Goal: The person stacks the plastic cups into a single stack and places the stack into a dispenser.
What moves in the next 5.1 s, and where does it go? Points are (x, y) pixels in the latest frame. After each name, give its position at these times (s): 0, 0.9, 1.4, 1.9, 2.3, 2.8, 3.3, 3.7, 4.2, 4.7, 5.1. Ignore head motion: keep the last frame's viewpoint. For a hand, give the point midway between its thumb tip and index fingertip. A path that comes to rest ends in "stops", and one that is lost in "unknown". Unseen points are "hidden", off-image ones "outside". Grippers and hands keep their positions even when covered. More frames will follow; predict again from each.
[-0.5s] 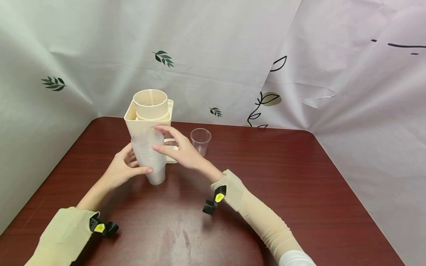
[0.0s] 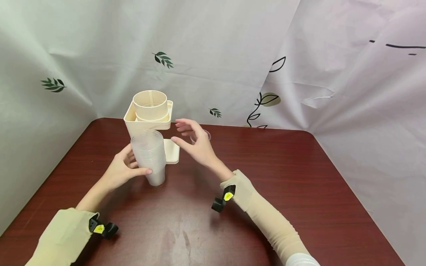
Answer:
clear plastic cup: (200, 143) (200, 143) (200, 143) (200, 143) (199, 143) (198, 143) (197, 141) (195, 135) (189, 126) (183, 119) (171, 113)
right hand: (170, 130) (197, 130) (203, 134) (199, 139) (198, 139) (198, 138) (196, 134) (194, 126) (188, 116) (183, 109) (173, 104)

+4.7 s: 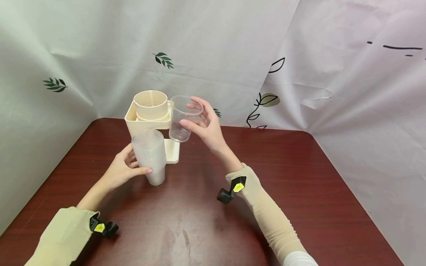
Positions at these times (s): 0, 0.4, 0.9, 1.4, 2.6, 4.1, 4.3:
clear plastic cup: (184, 118) (172, 112) (158, 120) (152, 132) hidden hidden hidden
stack of translucent plastic cups: (150, 157) (151, 156) (150, 157) (151, 157) (151, 156) (153, 116) hidden
left hand: (143, 155) (143, 155) (143, 155) (143, 155) (143, 155) (139, 122) unknown
right hand: (183, 109) (174, 104) (160, 111) (151, 121) (150, 141) (161, 119) unknown

